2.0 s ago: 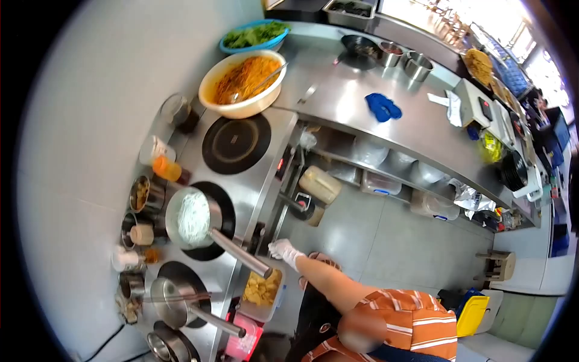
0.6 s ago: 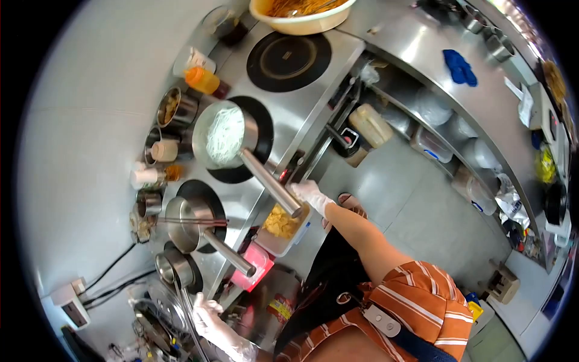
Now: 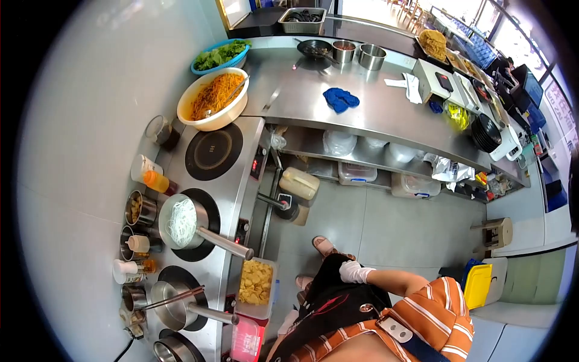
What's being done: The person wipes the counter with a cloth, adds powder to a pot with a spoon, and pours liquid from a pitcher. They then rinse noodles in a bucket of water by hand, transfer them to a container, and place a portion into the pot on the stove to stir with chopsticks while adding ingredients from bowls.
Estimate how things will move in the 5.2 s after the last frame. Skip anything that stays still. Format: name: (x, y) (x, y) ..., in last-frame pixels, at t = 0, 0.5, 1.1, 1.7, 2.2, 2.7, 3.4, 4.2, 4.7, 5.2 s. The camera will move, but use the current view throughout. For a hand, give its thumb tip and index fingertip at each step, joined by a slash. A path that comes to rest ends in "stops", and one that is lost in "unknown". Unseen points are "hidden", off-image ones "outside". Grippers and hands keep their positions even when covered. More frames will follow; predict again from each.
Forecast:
blue cloth: (340, 100) (340, 100) (360, 82) (345, 106) (351, 96) (341, 107) stops
pair of long brown chopsticks: (172, 299) (172, 299) (172, 299) (172, 299) (172, 299) (172, 299) (178, 276) (198, 177) (191, 178) (194, 180)
left hand: (299, 315)/(297, 317) (296, 259)/(292, 263) (321, 168)/(316, 169) (345, 105)/(346, 102) (302, 230)/(302, 233) (254, 292)/(258, 291) (228, 245)/(231, 241) (228, 256)/(229, 255) (218, 273)/(222, 270) (223, 285)/(227, 279)
right hand: (345, 276)/(346, 274) (343, 121)/(350, 106) (359, 82)/(361, 78) (352, 101)/(345, 92) (319, 95)/(313, 85) (178, 252)/(167, 259) (156, 282)/(152, 287) (185, 183)/(180, 183) (176, 187)/(174, 190) (177, 194)/(175, 195)

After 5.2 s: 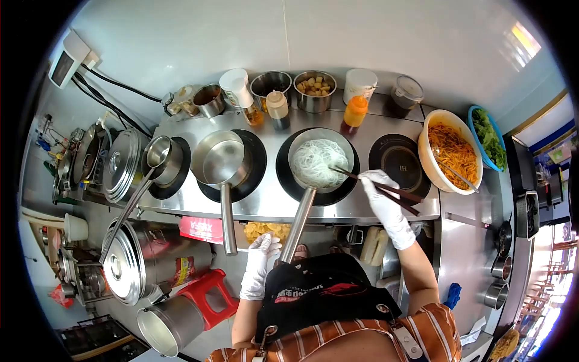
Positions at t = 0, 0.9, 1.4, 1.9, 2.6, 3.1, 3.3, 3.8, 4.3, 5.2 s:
pair of long brown chopsticks: (378, 187) (369, 186) (377, 180) (362, 173) (400, 188) (407, 190) (417, 196) (418, 198) (382, 195) (393, 190)
left hand: (267, 235)/(273, 234) (266, 237)/(273, 235) (270, 237)/(276, 235) (267, 240)/(273, 238) (265, 239)/(272, 237) (260, 280)/(259, 282) (259, 293)/(256, 297) (272, 259)/(275, 262) (264, 276)/(267, 280) (262, 275)/(266, 278)
right hand: (364, 180)/(362, 178) (357, 180)/(357, 177) (364, 174)/(362, 174) (352, 170)/(351, 167) (395, 180)/(394, 176) (435, 203)/(429, 198) (443, 210)/(436, 204) (444, 215)/(438, 209) (368, 190)/(367, 187) (380, 183)/(380, 178)

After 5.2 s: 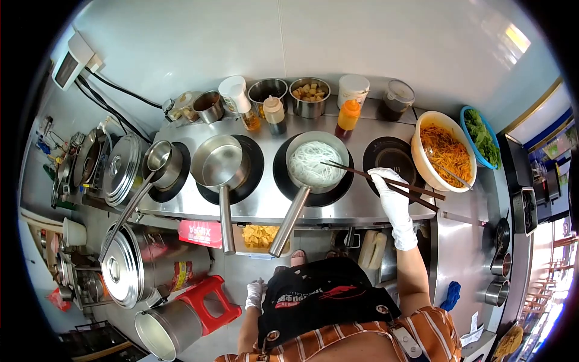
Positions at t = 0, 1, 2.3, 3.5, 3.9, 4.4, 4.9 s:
pair of long brown chopsticks: (384, 183) (389, 199) (391, 210) (309, 78) (293, 72) (296, 70) (290, 70)
left hand: (260, 277)/(264, 281) (261, 274)/(265, 277) (252, 245)/(269, 246) (247, 286)/(251, 290) (259, 290)/(264, 295) (257, 271)/(261, 275) (259, 279)/(263, 283)
right hand: (372, 178)/(371, 174) (383, 194)/(383, 189) (384, 206)/(385, 200) (302, 74)/(301, 75) (285, 69)/(285, 73) (291, 68)/(291, 71) (282, 70)/(284, 72)

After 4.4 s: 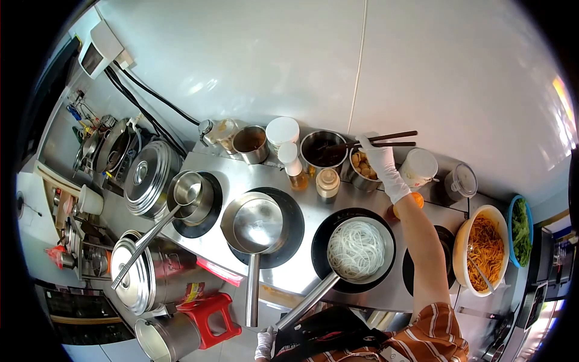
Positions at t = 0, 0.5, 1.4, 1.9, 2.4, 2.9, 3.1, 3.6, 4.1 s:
pair of long brown chopsticks: (366, 143) (360, 145) (360, 149) (377, 155) (389, 160) (390, 162) (389, 163) (441, 250) (399, 293)
clump of dark shredded fungus: hidden hidden hidden (320, 149) (320, 147) (317, 146) (314, 145) (339, 182) (338, 271)
right hand: (360, 139)/(359, 142) (350, 143)/(351, 144) (347, 147)/(347, 146) (369, 149)/(366, 149) (376, 151)/(374, 149) (376, 154)/(374, 151) (379, 154)/(374, 151) (451, 248)/(447, 239) (399, 289)/(396, 285)

